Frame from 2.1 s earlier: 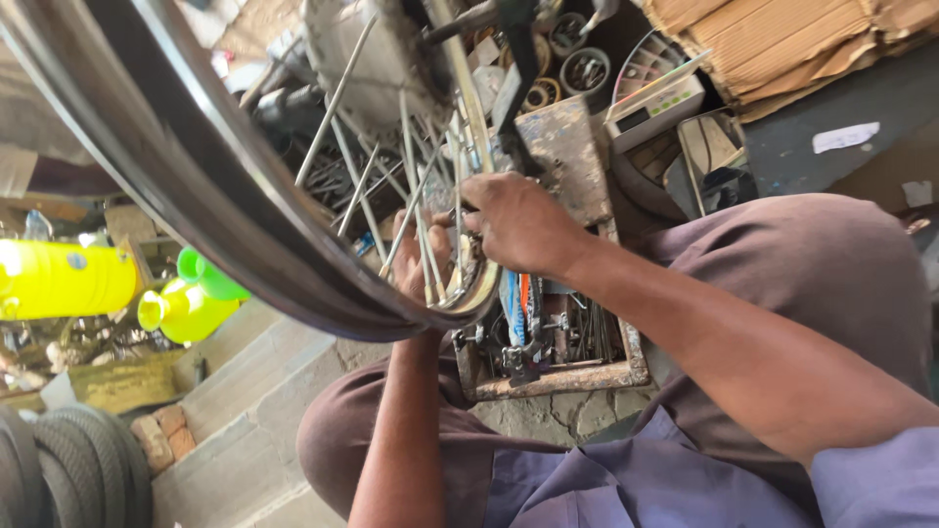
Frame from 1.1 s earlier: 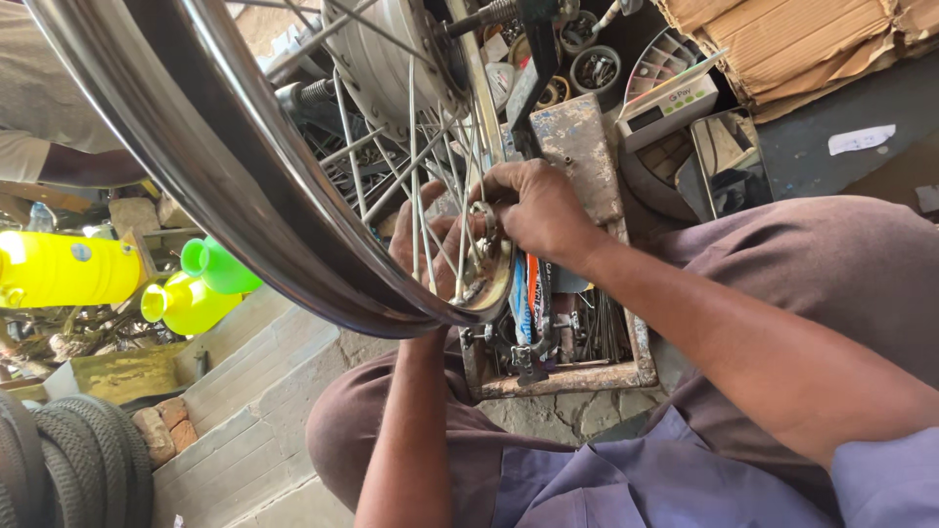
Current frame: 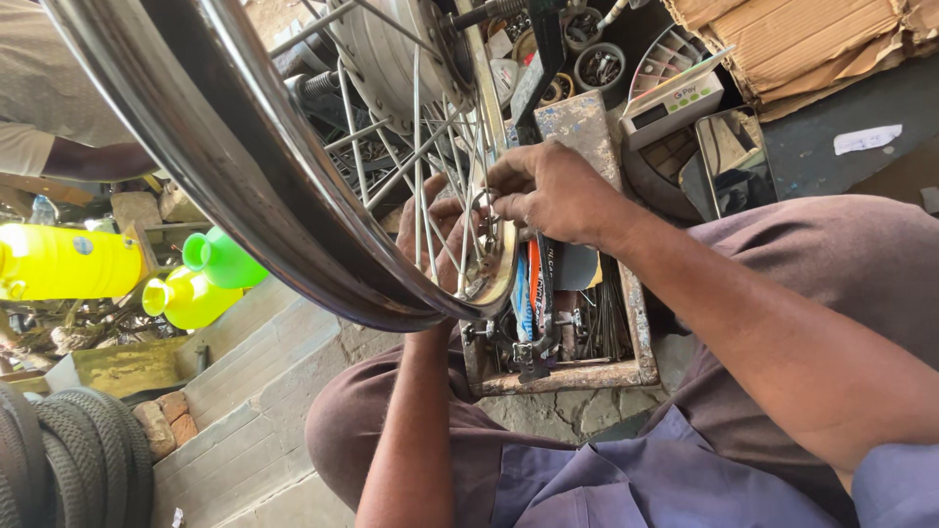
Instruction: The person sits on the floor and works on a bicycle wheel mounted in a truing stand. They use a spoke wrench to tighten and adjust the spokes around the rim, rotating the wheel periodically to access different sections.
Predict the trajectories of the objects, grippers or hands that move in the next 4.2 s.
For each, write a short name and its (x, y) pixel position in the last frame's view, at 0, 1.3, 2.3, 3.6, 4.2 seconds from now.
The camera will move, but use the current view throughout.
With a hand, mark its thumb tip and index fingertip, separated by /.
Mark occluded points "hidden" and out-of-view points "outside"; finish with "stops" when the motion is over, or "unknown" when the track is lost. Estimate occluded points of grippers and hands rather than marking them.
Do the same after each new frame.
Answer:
round metal spoke wrench: (486, 205) (491, 212) (489, 209) (477, 223) (485, 226)
left hand: (470, 210)/(440, 171) (477, 205)/(450, 175) (469, 209)/(442, 175) (458, 218)/(453, 199) (468, 216)/(456, 223)
right hand: (489, 207)/(478, 179) (496, 216)/(480, 192) (491, 210)/(479, 189) (486, 213)/(491, 196) (497, 252)/(478, 202)

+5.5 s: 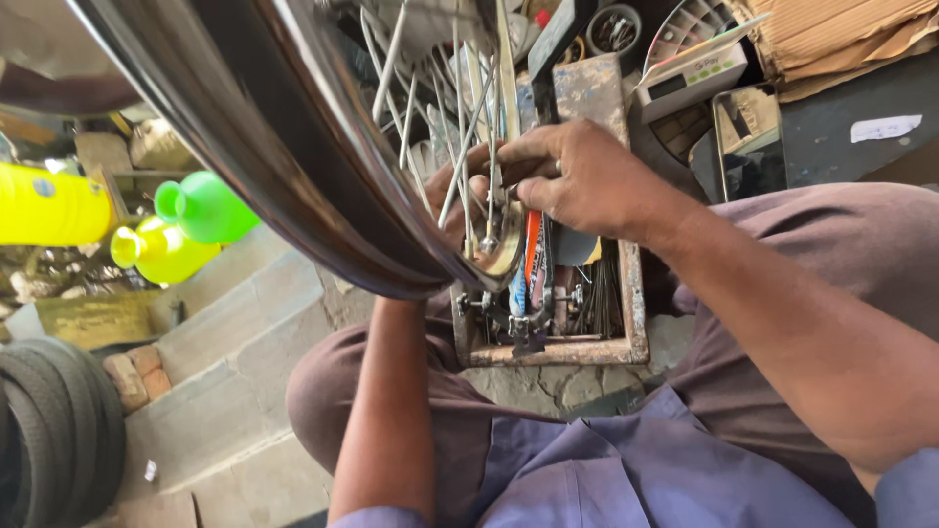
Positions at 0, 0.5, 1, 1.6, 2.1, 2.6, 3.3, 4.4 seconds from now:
round metal spoke wrench: (499, 191) (492, 185) (496, 164) (490, 185) (483, 187) (505, 160) (501, 164) (501, 173)
left hand: (490, 170)/(494, 132) (456, 166)/(448, 144) (456, 162)/(457, 125) (466, 178)/(471, 157) (440, 155)/(449, 142) (474, 157)/(473, 141) (488, 169)/(471, 147) (477, 169)/(455, 141)
right hand: (517, 195)/(499, 156) (505, 192)/(478, 167) (503, 172)/(501, 150) (492, 186)/(508, 171) (494, 188)/(492, 170) (500, 158)/(499, 134) (507, 165)/(500, 138) (506, 177)/(487, 151)

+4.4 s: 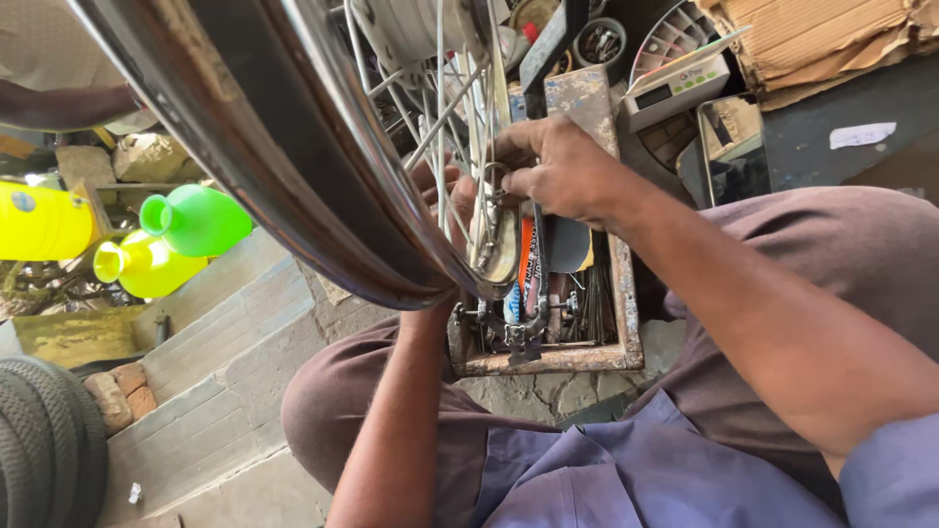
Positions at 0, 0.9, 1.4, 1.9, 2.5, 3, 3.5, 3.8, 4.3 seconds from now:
chrome spoked wheel: (330, 139) (314, 129) (311, 123) (313, 130) stops
round metal spoke wrench: (494, 182) (486, 175) (479, 176) (485, 173) (480, 180) (477, 189) (490, 194) (481, 189) (501, 162)
left hand: (471, 178)/(448, 151) (452, 177)/(446, 156) (442, 180)/(431, 148) (449, 178)/(433, 152) (433, 177)/(444, 153) (451, 184)/(458, 170) (470, 172)/(460, 179) (454, 176)/(448, 169) (469, 180)/(473, 160)
right hand: (500, 186)/(480, 161) (478, 194)/(495, 152) (480, 196)/(492, 156) (488, 194)/(484, 145) (494, 185)/(489, 149) (486, 188)/(493, 161) (497, 211)/(488, 158) (491, 194)/(486, 145) (502, 161)/(495, 142)

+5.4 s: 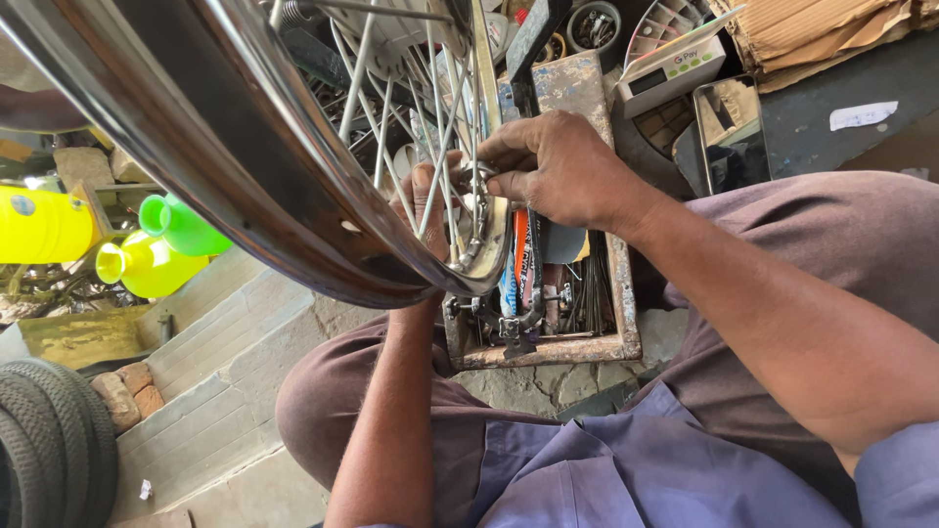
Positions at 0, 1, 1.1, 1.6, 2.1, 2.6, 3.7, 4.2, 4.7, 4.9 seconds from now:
chrome spoked wheel: (308, 139) (292, 129) (297, 130) (304, 137) (332, 147) (325, 151) (370, 158) (326, 154) (328, 151) (304, 144)
round metal spoke wrench: (475, 176) (478, 168) (481, 173) (478, 184) (485, 193) (476, 181) (497, 186) (481, 170) (486, 183) (480, 186)
left hand: (428, 172)/(455, 160) (446, 169)/(437, 141) (447, 168)/(440, 138) (435, 173)/(418, 131) (476, 200)/(465, 159) (456, 176)/(446, 138) (451, 194)/(446, 179) (455, 168)/(448, 149) (462, 175)/(456, 153) (446, 175)/(424, 138)
right hand: (492, 191)/(481, 155) (488, 175)/(474, 134) (489, 180)/(475, 141) (468, 213)/(467, 165) (484, 218)/(461, 180) (465, 195)/(482, 180) (511, 210)/(496, 164) (494, 181)/(476, 162) (493, 198)/(486, 160) (482, 184)/(466, 168)

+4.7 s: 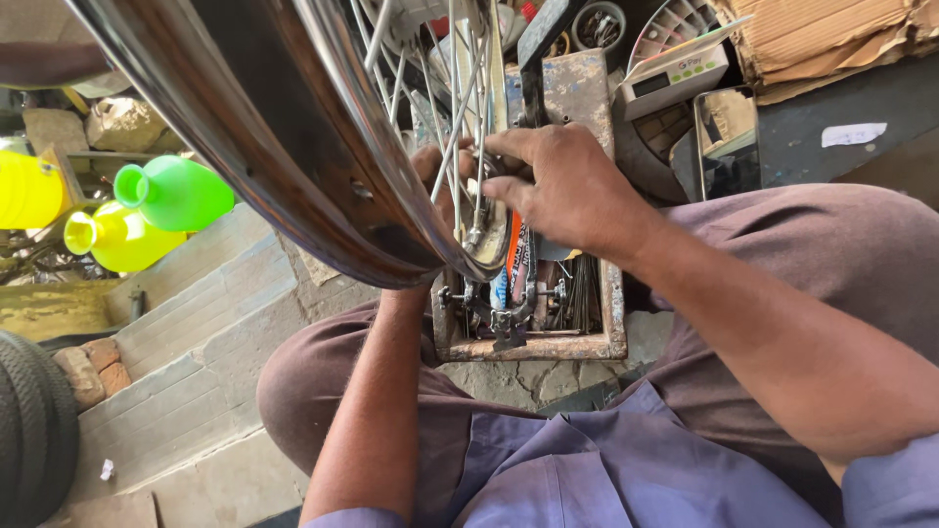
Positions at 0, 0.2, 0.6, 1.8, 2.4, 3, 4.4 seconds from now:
chrome spoked wheel: (326, 129) (302, 119) (299, 112) (298, 115) (303, 115) (297, 101) (302, 115)
round metal spoke wrench: (486, 173) (480, 176) (482, 151) (479, 163) (474, 171) (480, 181) (480, 158)
left hand: (462, 164)/(457, 141) (446, 162)/(426, 123) (437, 157)/(421, 118) (443, 164)/(447, 147) (463, 163)/(458, 166) (462, 186)/(463, 180) (458, 155)/(458, 154)
right hand: (493, 190)/(487, 150) (482, 174)/(467, 157) (483, 152)/(482, 120) (481, 181)/(488, 159) (476, 184)/(479, 151) (488, 197)/(490, 179) (489, 162)/(487, 135)

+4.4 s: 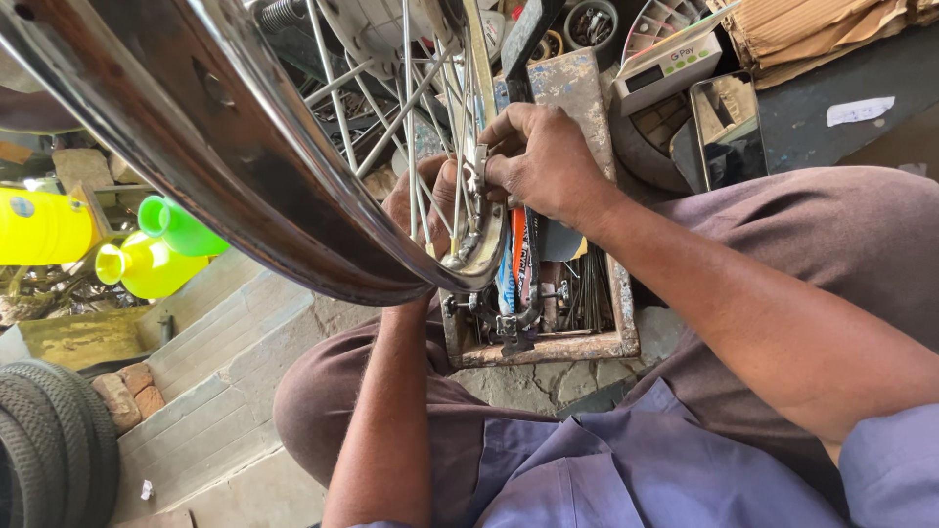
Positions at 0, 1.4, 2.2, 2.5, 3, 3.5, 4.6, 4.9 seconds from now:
round metal spoke wrench: (477, 166) (475, 177) (479, 168) (482, 174) (470, 175) (466, 171) (459, 178) (463, 182)
left hand: (453, 165)/(455, 164) (449, 175)/(446, 161) (446, 172)/(452, 152) (448, 165)/(443, 161) (446, 166)/(434, 134) (443, 183)/(433, 144) (450, 172)/(448, 150) (458, 175)/(444, 169)
right hand: (485, 169)/(482, 143) (486, 187)/(473, 156) (493, 181)/(485, 151) (484, 190)/(481, 159) (474, 184)/(476, 143) (479, 180)/(471, 145) (477, 195)/(479, 173) (472, 189)/(473, 164)

